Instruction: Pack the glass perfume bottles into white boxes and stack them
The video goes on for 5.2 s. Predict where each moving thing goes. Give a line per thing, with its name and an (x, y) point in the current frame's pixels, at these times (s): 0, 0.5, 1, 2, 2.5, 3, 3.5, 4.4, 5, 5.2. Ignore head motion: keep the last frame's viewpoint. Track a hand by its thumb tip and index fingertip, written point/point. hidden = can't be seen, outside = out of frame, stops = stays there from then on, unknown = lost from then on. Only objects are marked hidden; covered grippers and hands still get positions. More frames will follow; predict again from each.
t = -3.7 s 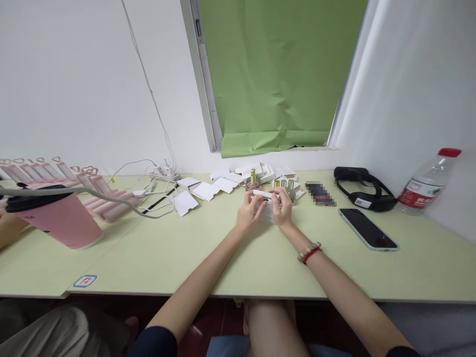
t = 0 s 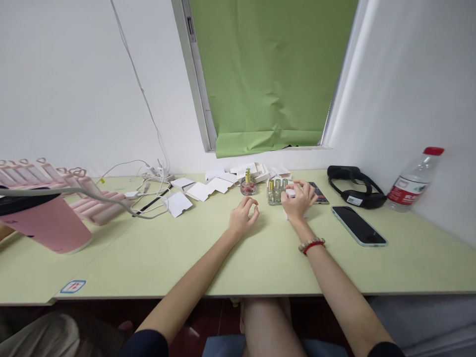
white box with green picture: (291, 196) (311, 200) stops
white box with pink picture: (178, 204) (178, 204) (178, 204) (176, 203) (217, 187) (243, 196) (249, 201) (256, 205) (250, 206) (249, 210)
left hand: (256, 208)/(257, 206) (255, 209)/(258, 208) (243, 207)/(242, 202) (205, 205)/(191, 203) (226, 193)/(217, 178) (235, 193)/(236, 185) (242, 194)/(246, 193) (256, 199)/(255, 195) (252, 198)/(256, 194) (251, 198)/(256, 197)
right hand: (288, 192)/(286, 190) (301, 191)/(298, 189) (276, 198)/(274, 201) (263, 210)/(259, 216) (260, 211)/(255, 211) (253, 215)/(260, 186) (253, 215)/(261, 184) (256, 205)/(259, 189) (250, 214)/(258, 187) (251, 213)/(258, 189)

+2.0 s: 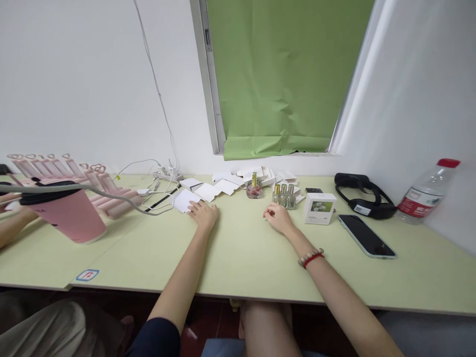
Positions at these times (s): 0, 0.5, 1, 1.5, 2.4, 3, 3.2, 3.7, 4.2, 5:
white box with pink picture: (186, 201) (226, 188) (251, 198) (256, 203) (263, 208) (257, 208) (256, 212) (255, 214) (260, 208) (261, 208)
left hand: (212, 205)/(199, 202) (233, 195)/(225, 179) (242, 195)/(243, 187) (249, 196)/(253, 195) (262, 202)/(262, 198) (259, 201)/(262, 197) (258, 201)/(262, 200) (254, 198)/(261, 204) (246, 193)/(257, 208) (255, 203)/(256, 215)
right hand: (269, 213)/(264, 219) (266, 214)/(261, 214) (258, 218)/(266, 189) (258, 218)/(268, 187) (262, 207)/(266, 193) (256, 216)/(264, 190) (257, 216)/(264, 192) (256, 217)/(265, 195) (254, 220)/(270, 193) (257, 215)/(263, 194)

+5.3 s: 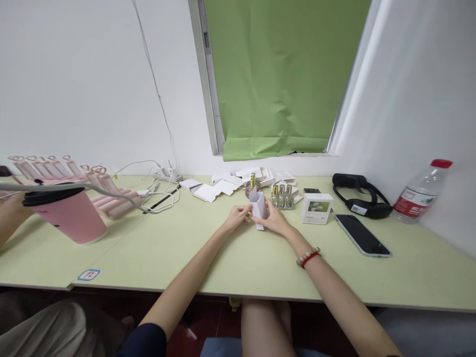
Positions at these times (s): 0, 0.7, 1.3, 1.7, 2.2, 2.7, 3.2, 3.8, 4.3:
white box with pink picture: (258, 209) (257, 209) (251, 210) (252, 208) (256, 208) (261, 212) (266, 208) (278, 199) (286, 199)
white cardboard insert: hidden hidden (257, 171) (258, 170) (235, 154) (244, 209) (235, 201) (253, 201) (259, 201)
left hand: (253, 204)/(254, 216) (237, 192)/(241, 196) (260, 166)/(258, 168) (266, 170)/(260, 165) (242, 170)/(234, 151) (244, 206)/(247, 188) (232, 196)/(232, 195) (252, 215)/(244, 196) (255, 217)/(258, 205)
right hand: (253, 220)/(261, 197) (250, 225)/(259, 202) (247, 227)/(257, 201) (248, 225)/(255, 202) (251, 224)/(258, 200) (254, 218)/(260, 203) (261, 211)/(262, 206) (268, 205)/(272, 197) (288, 199)/(279, 194)

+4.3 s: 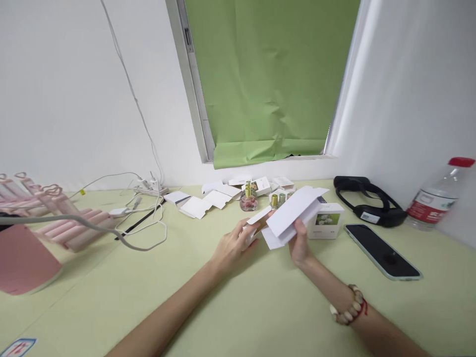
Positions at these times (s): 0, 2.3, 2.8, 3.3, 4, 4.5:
white box with pink picture: (292, 215) (285, 218) (276, 220) (261, 238) (259, 234) (260, 234)
white cardboard insert: (259, 218) (259, 229) hidden hidden hidden hidden
left hand: (254, 240)/(258, 225) (259, 247)/(269, 235) (260, 250)/(263, 231) (251, 237)/(246, 216) (249, 231)/(252, 226) (254, 235)/(253, 223)
right hand: (296, 216)/(282, 209) (277, 214)/(281, 215) (264, 231)/(278, 211) (259, 240)/(268, 207) (261, 237)/(263, 226) (261, 237)/(264, 221)

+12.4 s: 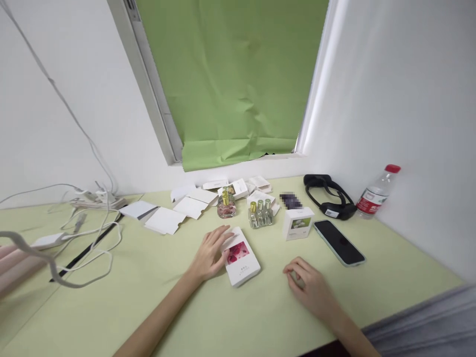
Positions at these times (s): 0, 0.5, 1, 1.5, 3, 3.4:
white box with pink picture: (239, 257) (259, 267) (259, 266) (267, 269) (251, 229) (251, 229)
left hand: (228, 251)/(237, 237) (261, 256)/(267, 244) (255, 254)/(259, 236) (261, 276)/(264, 242) (223, 234)/(219, 218) (224, 231)/(216, 214)
right hand: (292, 275)/(286, 276) (290, 277)/(287, 278) (289, 273)/(289, 276) (289, 276)/(287, 278) (258, 228)/(260, 217) (258, 229)/(259, 218)

